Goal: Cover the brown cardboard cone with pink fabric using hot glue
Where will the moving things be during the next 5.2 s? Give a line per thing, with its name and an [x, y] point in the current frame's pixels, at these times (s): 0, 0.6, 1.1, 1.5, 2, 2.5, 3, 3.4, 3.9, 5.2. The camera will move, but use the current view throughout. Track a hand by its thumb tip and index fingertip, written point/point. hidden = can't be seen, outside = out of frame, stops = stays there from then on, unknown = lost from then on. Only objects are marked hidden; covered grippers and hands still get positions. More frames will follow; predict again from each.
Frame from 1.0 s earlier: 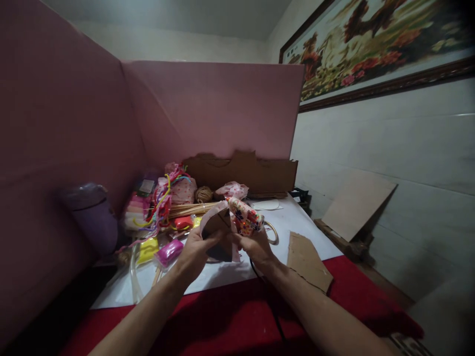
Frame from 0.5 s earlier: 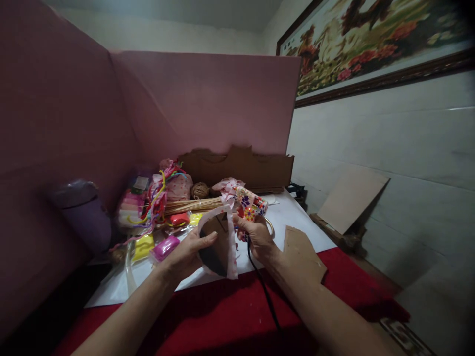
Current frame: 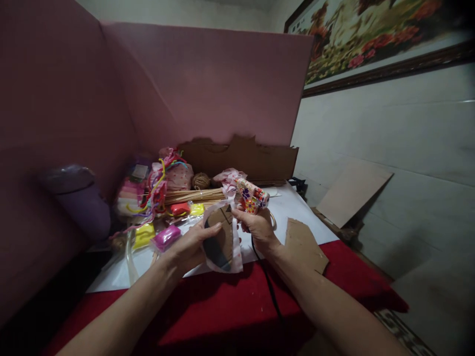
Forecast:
brown cardboard cone with pink fabric: [221, 238] [203, 221] [203, 222] [202, 222] [201, 222] [205, 223] [216, 230] [215, 233] [211, 228] [202, 216]
floral-patterned hot glue gun: [252, 198] [238, 206] [238, 207] [235, 208] [230, 215] [244, 206] [250, 196] [248, 204] [253, 200] [239, 206]
left hand: [223, 227]/[226, 215] [202, 211]/[206, 205] [200, 211]/[203, 206] [198, 211]/[200, 206] [196, 210]/[200, 203] [205, 211]/[209, 207] [217, 222]/[222, 216] [220, 220]/[225, 216] [213, 216]/[216, 210] unknown
right hand: [233, 208]/[235, 211] [222, 223]/[224, 223] [223, 224]/[225, 224] [222, 224]/[225, 229] [219, 228]/[219, 226] [228, 215]/[232, 215] [232, 210]/[236, 207] [229, 214]/[232, 214] [234, 209]/[237, 208] [224, 221]/[225, 226]

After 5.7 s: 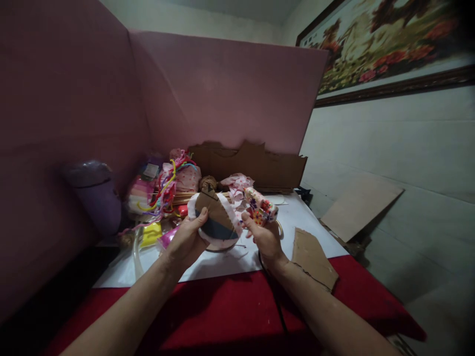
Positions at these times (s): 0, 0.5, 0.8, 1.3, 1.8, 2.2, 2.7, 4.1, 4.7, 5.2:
floral-patterned hot glue gun: [259, 208] [253, 209] [249, 210] [247, 212] [244, 213] [243, 214] [242, 215] [247, 212] [258, 210] [249, 212]
left hand: [211, 210]/[213, 200] [211, 212]/[212, 202] [210, 217]/[209, 192] [200, 204]/[206, 190] [203, 205]/[204, 194] [201, 206]/[201, 194] [200, 203]/[199, 195] [196, 201]/[198, 196] [209, 215]/[220, 198] [221, 226]/[221, 213]

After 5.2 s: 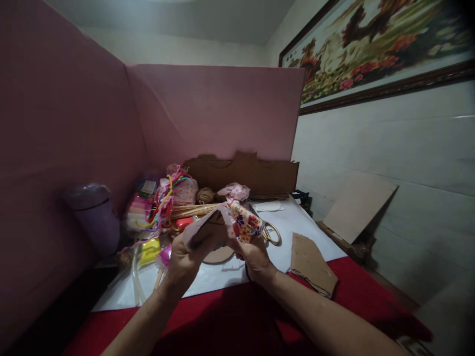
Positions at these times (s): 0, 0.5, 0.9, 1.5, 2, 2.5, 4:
brown cardboard cone with pink fabric: [210, 228] [206, 220] [197, 221] [196, 218] [203, 222] [203, 221] [205, 227]
floral-patterned hot glue gun: [244, 222] [246, 219] [249, 219] [239, 231] [245, 222] stops
left hand: [216, 238]/[216, 224] [209, 228]/[205, 212] [195, 217]/[194, 204] [200, 219]/[194, 203] [202, 220]/[200, 206] [204, 225]/[205, 211] [197, 259]/[210, 232]
right hand: [227, 238]/[231, 230] [230, 231]/[233, 229] [232, 230]/[234, 233] [228, 241]/[229, 234] [230, 236]/[231, 238] stops

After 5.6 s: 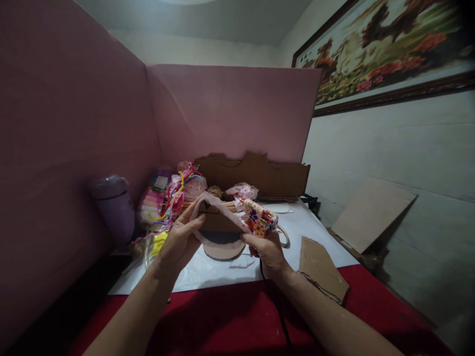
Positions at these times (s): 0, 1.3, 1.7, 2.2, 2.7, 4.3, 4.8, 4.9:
brown cardboard cone with pink fabric: [217, 221] [224, 215] [223, 228] [215, 216] [218, 219] [224, 223] stops
right hand: [243, 234]/[248, 239] [243, 231]/[245, 231] [236, 233]/[242, 241] [249, 225]/[248, 224] [245, 231]/[245, 227] [245, 233]/[242, 240] unknown

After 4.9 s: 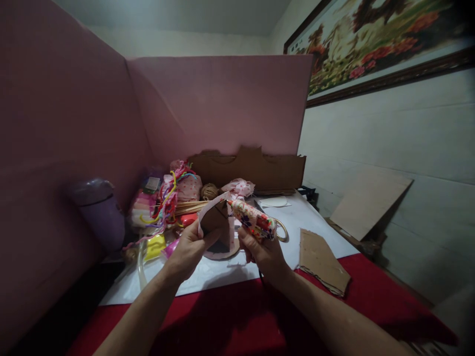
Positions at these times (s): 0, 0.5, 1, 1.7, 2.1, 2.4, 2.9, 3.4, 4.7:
brown cardboard cone with pink fabric: [217, 223] [218, 224] [218, 224] [215, 223] [213, 223] [212, 221] [210, 221] [208, 218] [202, 215]
floral-patterned hot glue gun: [254, 220] [254, 221] [254, 220] [250, 224] [248, 224] [247, 224] [246, 225] [244, 225] [241, 228]
left hand: [224, 235]/[222, 220] [223, 233]/[222, 221] [223, 233]/[221, 224] [220, 231]/[218, 221] [220, 229]/[218, 216] [218, 228]/[218, 216] [216, 227]/[215, 215] [214, 223]/[212, 214] [209, 219]/[207, 208]
right hand: [240, 231]/[237, 234] [238, 233]/[243, 246] [239, 232]/[240, 243] [236, 235]/[232, 235] [235, 236]/[232, 232] [235, 236]/[231, 232] [233, 238]/[228, 232] [233, 238]/[228, 235] [230, 241]/[222, 231]

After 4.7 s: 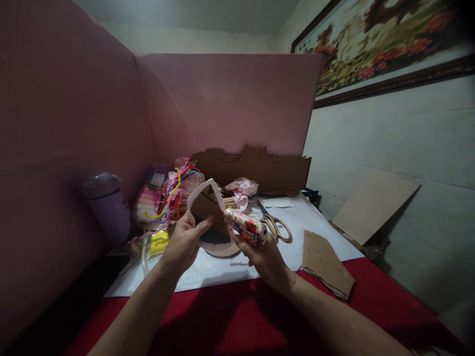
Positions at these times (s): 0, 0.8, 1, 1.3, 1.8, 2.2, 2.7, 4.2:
right hand: [235, 239]/[228, 228] [235, 239]/[226, 229] [236, 239]/[226, 230] [235, 239]/[228, 231] [236, 237]/[229, 229] [235, 239]/[228, 231] [235, 240]/[231, 239] [234, 239]/[228, 234]

